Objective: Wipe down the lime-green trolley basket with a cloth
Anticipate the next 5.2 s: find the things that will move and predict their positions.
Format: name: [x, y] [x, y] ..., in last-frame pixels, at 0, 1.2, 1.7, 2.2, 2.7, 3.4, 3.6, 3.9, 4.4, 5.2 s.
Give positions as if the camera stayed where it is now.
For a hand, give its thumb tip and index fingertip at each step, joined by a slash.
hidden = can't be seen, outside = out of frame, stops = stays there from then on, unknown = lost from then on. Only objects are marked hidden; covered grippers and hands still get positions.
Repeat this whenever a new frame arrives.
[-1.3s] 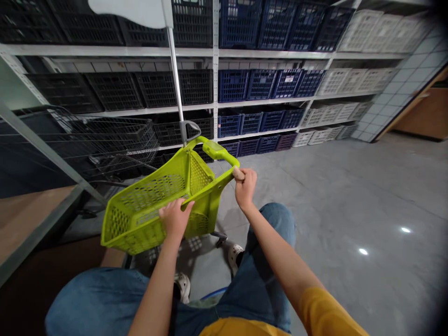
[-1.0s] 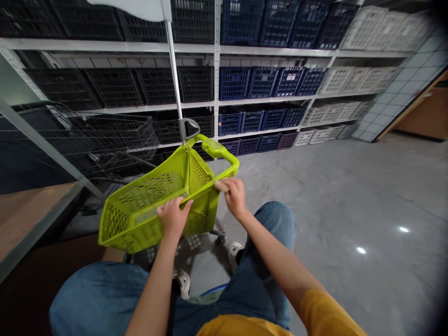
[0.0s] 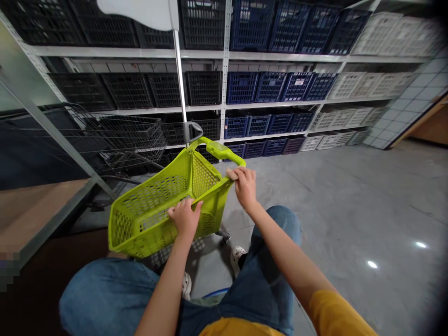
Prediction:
lime-green shopping trolley: [174, 201] [172, 199] [174, 199] [178, 199] [183, 193] [183, 194] [183, 194] [182, 194] [185, 192] [187, 186]
small beige cloth: [232, 174] [235, 177] [241, 172] [218, 184] [193, 201] [206, 199] [224, 182] [205, 198] [195, 204] [199, 195]
left hand: [200, 202]/[194, 202] [197, 202]/[192, 202] [198, 202]/[192, 202] [200, 204]/[197, 197] [174, 219]/[173, 218] [177, 216]/[175, 216] [177, 216]/[175, 216] [177, 216]/[175, 215] [179, 212]/[178, 211] [181, 220]/[183, 218]
right hand: [233, 181]/[227, 175] [234, 183]/[230, 179] [241, 180]/[239, 172] [222, 186]/[216, 182] [204, 201]/[195, 196] [212, 198]/[206, 193] [225, 185]/[221, 179] [210, 198]/[206, 194] [203, 203]/[195, 198] [202, 194]/[196, 192]

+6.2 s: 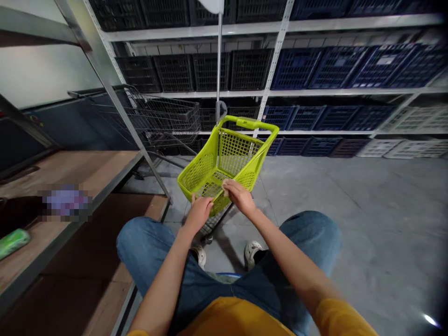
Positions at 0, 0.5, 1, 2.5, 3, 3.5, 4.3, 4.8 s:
lime-green shopping trolley: [221, 171] [221, 171] [223, 170] [227, 185] [232, 198] [231, 207] [228, 197] [229, 199]
small beige cloth: [226, 187] [225, 200] [226, 208] [247, 161] [253, 170] [238, 140] [194, 148] [235, 144]
left hand: [211, 204]/[214, 202] [212, 206]/[216, 202] [219, 206]/[221, 203] [202, 169]/[197, 157] [202, 182]/[196, 168] [199, 190]/[193, 175] [193, 157]/[185, 144] [193, 157]/[187, 144]
right hand: [227, 193]/[221, 188] [229, 196]/[225, 193] [231, 200]/[226, 198] [249, 161]/[250, 158] [257, 168]/[257, 168] [244, 142]/[238, 138] [200, 148]/[196, 143] [239, 148]/[236, 147]

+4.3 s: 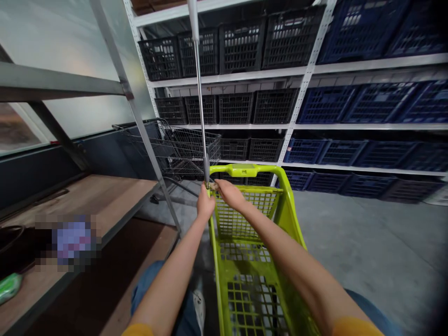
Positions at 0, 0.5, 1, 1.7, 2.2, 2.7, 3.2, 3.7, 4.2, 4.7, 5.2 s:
small beige cloth: [214, 187] [261, 186] [216, 185] [215, 187] [266, 190] [211, 187] [266, 191] [219, 184] [220, 203] [221, 227] [225, 224]
left hand: [211, 197]/[205, 181] [212, 197]/[206, 181] [212, 196]/[206, 180] [209, 196]/[204, 180] [208, 196]/[203, 179] [208, 196]/[202, 180] [209, 196]/[203, 180] [206, 188]/[203, 181] [205, 188]/[203, 181] [206, 189]/[203, 181] [209, 194]/[204, 180]
right hand: [220, 188]/[217, 181] [267, 192]/[263, 189] [225, 188]/[222, 186] [223, 189]/[220, 187] [271, 193]/[267, 192] [215, 188]/[210, 188] [273, 195]/[269, 192] [218, 192]/[215, 189] [218, 211]/[214, 211] [220, 229]/[219, 228] [225, 229]/[225, 229]

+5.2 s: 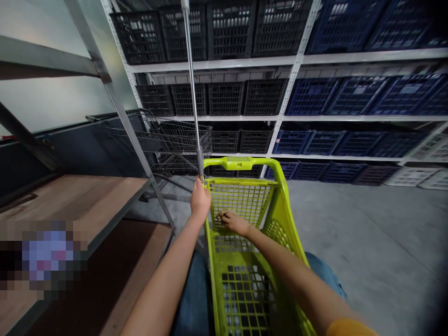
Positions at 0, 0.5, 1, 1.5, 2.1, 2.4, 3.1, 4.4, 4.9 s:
small beige cloth: [222, 218] [228, 214] [212, 184] [247, 192] [241, 192] [242, 193] [263, 190] [253, 195] [257, 193]
left hand: [205, 189]/[199, 175] [206, 188]/[198, 176] [205, 188]/[198, 177] [200, 187]/[195, 179] [199, 188]/[194, 180] [199, 188]/[194, 179] [200, 187]/[195, 179] [201, 187]/[196, 178] [203, 192]/[196, 184]
right hand: [223, 223]/[222, 223] [228, 220]/[225, 221] [214, 193]/[210, 186] [240, 196]/[242, 187] [242, 196]/[241, 192] [244, 195]/[242, 192] [261, 194]/[257, 192] [260, 196]/[257, 193] [252, 194]/[250, 192]

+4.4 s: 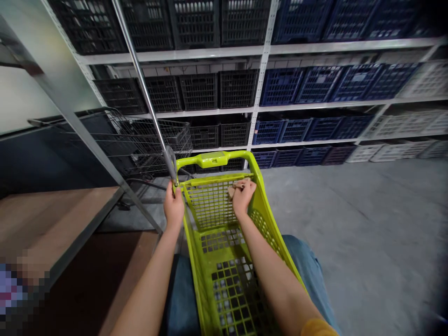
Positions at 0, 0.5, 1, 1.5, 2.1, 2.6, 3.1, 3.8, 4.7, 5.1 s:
small beige cloth: [234, 189] [237, 187] [225, 198] [191, 200] [238, 185] [230, 188] [222, 191] [210, 189] [206, 228] [190, 180]
left hand: [178, 188]/[172, 180] [181, 194]/[173, 186] [179, 194]/[175, 191] stops
right hand: [240, 189]/[237, 186] [232, 189]/[231, 187] [229, 197]/[225, 195] [195, 207]/[190, 208] [236, 191]/[236, 189] unknown

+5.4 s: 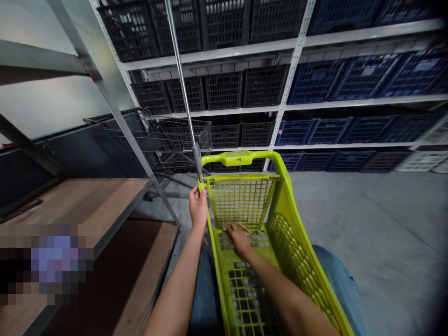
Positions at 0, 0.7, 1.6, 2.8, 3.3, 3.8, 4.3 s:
lime-green shopping trolley: [251, 247] [251, 248] [255, 251] [256, 250] [257, 258] [259, 260] [261, 257]
small beige cloth: [228, 228] [241, 227] [263, 189] [214, 225] [212, 205] [212, 202] hidden
left hand: [204, 189]/[200, 187] [205, 189]/[200, 187] [207, 194]/[202, 187] [205, 201]/[202, 194] [208, 212]/[211, 203] stops
right hand: [229, 230]/[225, 229] [244, 228]/[239, 228] [261, 191]/[260, 188] [213, 227]/[214, 230] [211, 208]/[212, 206] [213, 203]/[210, 202] unknown

